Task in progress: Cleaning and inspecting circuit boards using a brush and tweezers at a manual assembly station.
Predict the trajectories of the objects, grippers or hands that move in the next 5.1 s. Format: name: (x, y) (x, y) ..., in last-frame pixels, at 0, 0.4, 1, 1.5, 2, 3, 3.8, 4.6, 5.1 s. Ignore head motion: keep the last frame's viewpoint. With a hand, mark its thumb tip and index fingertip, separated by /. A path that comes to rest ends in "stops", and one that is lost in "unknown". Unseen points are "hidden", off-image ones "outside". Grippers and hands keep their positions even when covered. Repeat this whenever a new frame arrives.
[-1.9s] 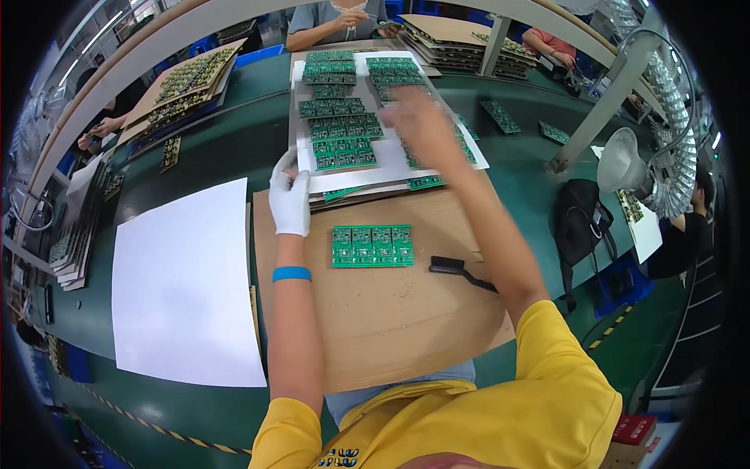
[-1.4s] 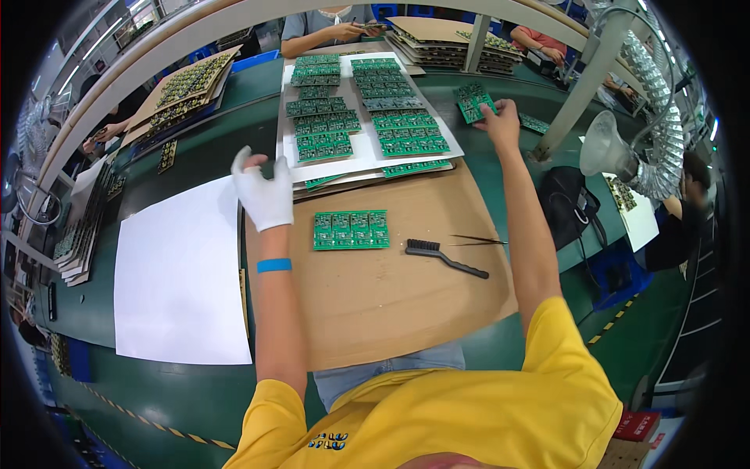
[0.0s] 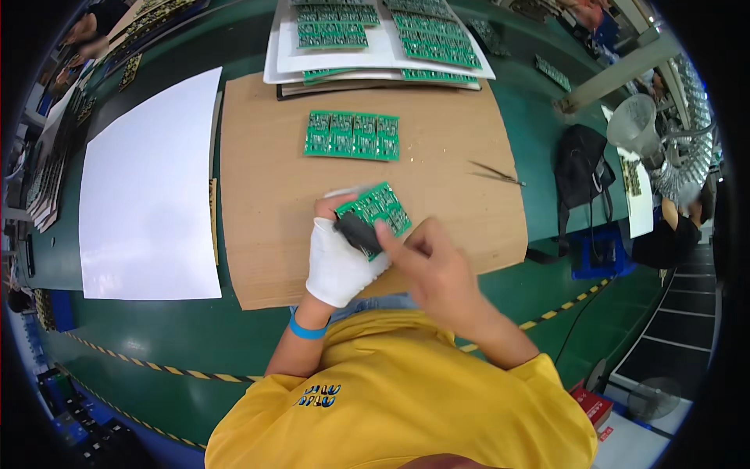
small green circuit board panel: (375, 218) (373, 218) (399, 207) (408, 199) (403, 118) (336, 57) (336, 34) stops
green four-section circuit board panel: (489, 38) (489, 38) (489, 38) (489, 38) (489, 38) hidden hidden (469, 101) (381, 212)
black cleaning brush: (377, 247) (388, 245) (478, 186) (478, 186) (478, 186) (478, 186) (478, 186) (478, 186) (479, 177)
left hand: (400, 239)/(358, 192) (397, 241)/(355, 192) (390, 228)/(351, 170) (368, 220)/(360, 167) (257, 55)/(240, 63) (284, 61)/(273, 44) (275, 67)/(265, 54) (400, 170)/(384, 108) (409, 240)/(360, 168)
right hand: (407, 259)/(384, 239) (410, 262)/(389, 247) (428, 208)/(391, 186) (433, 190)/(389, 181) (428, 133)/(401, 108) (350, 78)/(334, 55) outside (498, 108)/(494, 99) (485, 191)/(492, 177)

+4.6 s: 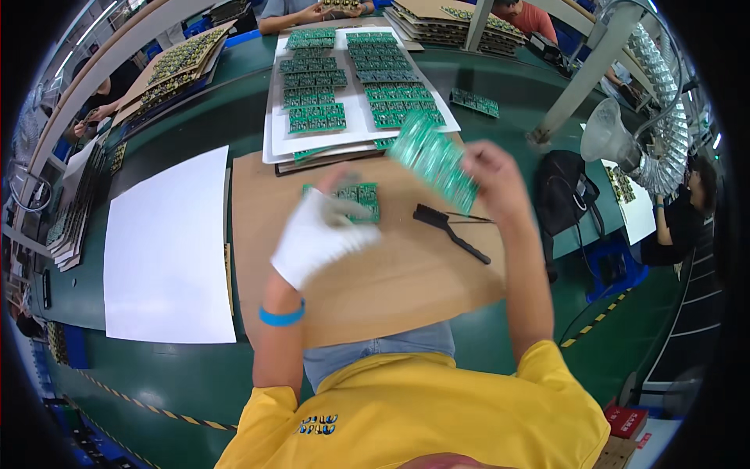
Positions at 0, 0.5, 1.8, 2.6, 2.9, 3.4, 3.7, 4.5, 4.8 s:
green four-section circuit board panel: (434, 162) (359, 267) (358, 276) (372, 248) (372, 248) (407, 257) (411, 185) (421, 180) (421, 180)
green four-section circuit board panel: (401, 120) (401, 120) (401, 120) (401, 120) (401, 120) (401, 120) (401, 120) (399, 103) (404, 98)
black cleaning brush: (450, 231) (453, 227) (380, 297) (443, 236) stops
left hand: (373, 231)/(359, 181) (388, 289)/(346, 232) (392, 303)/(352, 255) (324, 251)/(351, 250) (328, 253)/(349, 247) (372, 291)/(371, 270) (367, 140)/(357, 131) (393, 162)/(379, 133) (386, 160)/(377, 136)
right hand: (462, 162)/(458, 154) (463, 239)/(467, 226) (422, 307)/(398, 288) (419, 247)/(382, 248) (423, 242)/(383, 247) (449, 243)/(409, 240) (453, 194)/(435, 180) (407, 115)/(400, 90) (411, 144)/(416, 123)

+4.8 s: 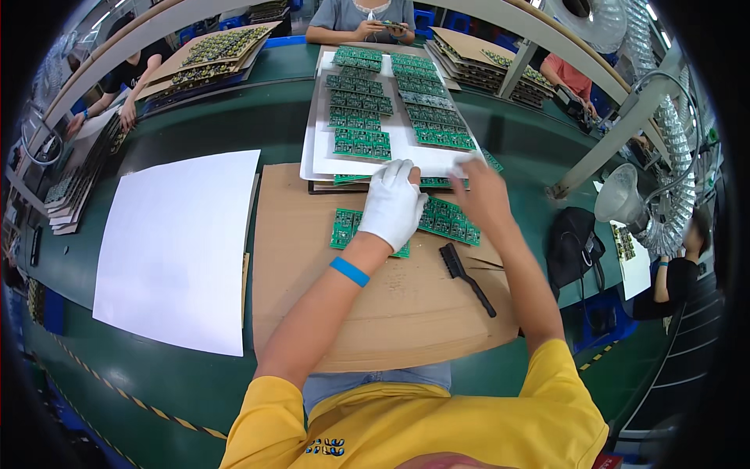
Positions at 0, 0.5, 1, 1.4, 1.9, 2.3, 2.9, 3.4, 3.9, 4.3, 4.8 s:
green four-section circuit board panel: (448, 220) (446, 215) (458, 172) (453, 160) stops
green four-section circuit board panel: (492, 162) (492, 162) (501, 158) (506, 156) (512, 154) (484, 223) (383, 310) (377, 308) stops
left hand: (422, 196)/(417, 171) (421, 190)/(420, 177) (421, 189)/(419, 179) (419, 193)/(414, 183) (430, 212)/(430, 191) (460, 240)/(460, 187) (403, 338)/(381, 283) (402, 334)/(377, 278) (402, 330)/(376, 273) (401, 327)/(369, 269) (397, 337)/(379, 276)
right hand: (446, 183)/(453, 164) (454, 239)/(456, 211) (469, 193)/(464, 169) (485, 158)/(491, 139) (512, 170)/(524, 159) (482, 262)/(511, 212) (455, 281)/(466, 264) (459, 278)/(470, 268) (460, 271)/(472, 267) (458, 275)/(469, 270) (464, 282)/(472, 277)

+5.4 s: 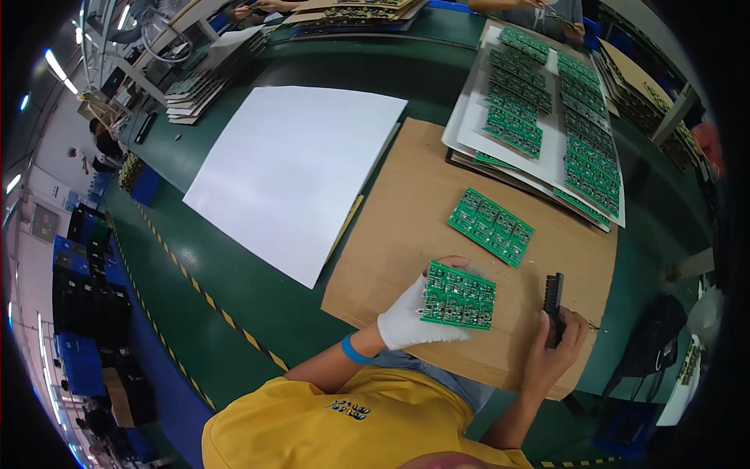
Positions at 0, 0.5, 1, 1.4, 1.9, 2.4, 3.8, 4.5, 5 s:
green four-section circuit board panel: (458, 297) (467, 302) (470, 303) (475, 306) (474, 301) (470, 306) (463, 297) (488, 283) (469, 291)
black cleaning brush: (553, 311) (569, 309) (573, 306) (570, 308) (542, 313) (486, 311) (560, 298) stops
left hand: (466, 340)/(468, 261) (474, 346)/(481, 274) (475, 346)/(477, 272) (483, 347)/(480, 273) (476, 342)/(477, 269) (479, 342)/(475, 279) (465, 319)/(462, 269) (461, 290)/(464, 268) (459, 292)/(462, 270)
right hand: (547, 317)/(559, 311) (569, 321)/(575, 311) (572, 320)/(579, 307) (569, 320)/(578, 306) (548, 326)/(557, 306) (506, 328)/(503, 299) (473, 344)/(492, 303) (532, 304)/(498, 293) (516, 317)/(485, 304)

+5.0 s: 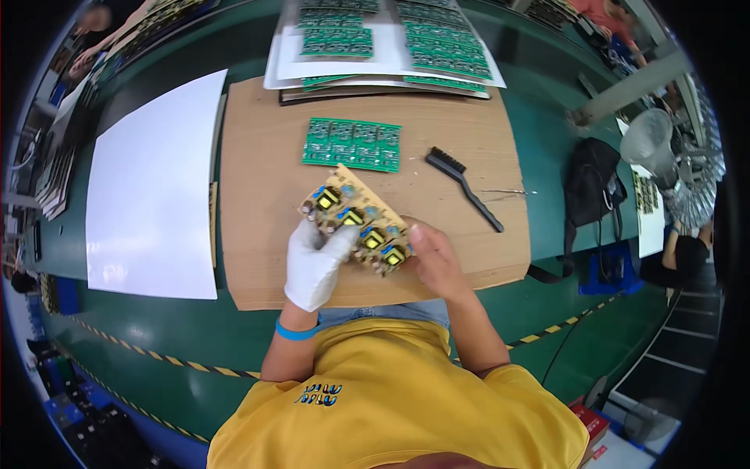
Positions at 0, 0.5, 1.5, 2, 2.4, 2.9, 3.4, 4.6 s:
metal tweezers: (507, 193) (505, 195) (397, 225) (389, 218) (400, 224) (402, 217) (384, 226) (407, 226)
left hand: (348, 228)/(341, 205) (340, 215)/(343, 201) (352, 217)/(356, 205) (344, 211)/(355, 202) (344, 212)/(350, 200) (347, 216)/(353, 197) (344, 214)/(350, 201) (340, 212)/(353, 200)
right hand: (420, 224)/(382, 226) (516, 205)/(514, 187) (419, 227)/(412, 218) (420, 226)/(401, 213) (424, 227)/(412, 214) (426, 225)/(415, 210) (414, 232)/(399, 218) (422, 232)/(416, 219)

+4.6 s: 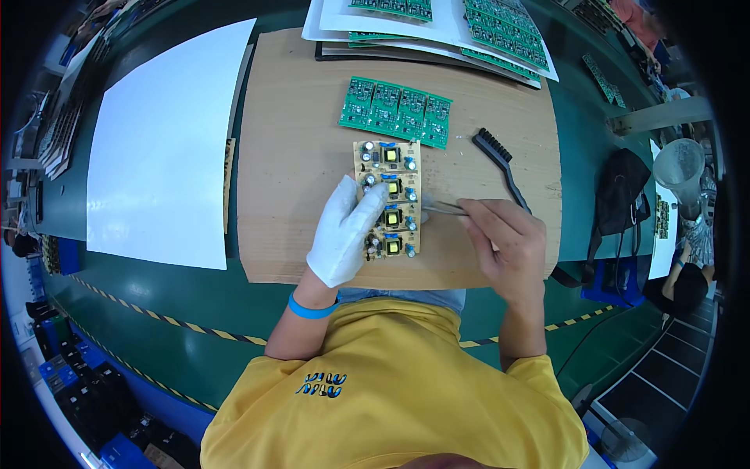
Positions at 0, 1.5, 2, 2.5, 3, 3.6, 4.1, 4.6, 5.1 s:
metal tweezers: (449, 209) (436, 185) (430, 185) (438, 185) (432, 185) (430, 185) (449, 178) (450, 174) (456, 164)
left hand: (380, 184)/(394, 171) (387, 189)/(403, 178) (387, 186)/(404, 178) (389, 188)/(405, 177) (387, 185)/(401, 178) (387, 185)/(400, 181) (385, 187)/(401, 178) (348, 167)/(397, 162) (341, 171)/(399, 164)
right hand: (464, 218)/(461, 202) (458, 190)/(445, 179) (459, 193)/(448, 180) (463, 195)/(453, 179) (460, 202)/(445, 177) (457, 205)/(442, 179) (466, 189)/(459, 172) (462, 184)/(461, 167) (470, 175)/(470, 158)

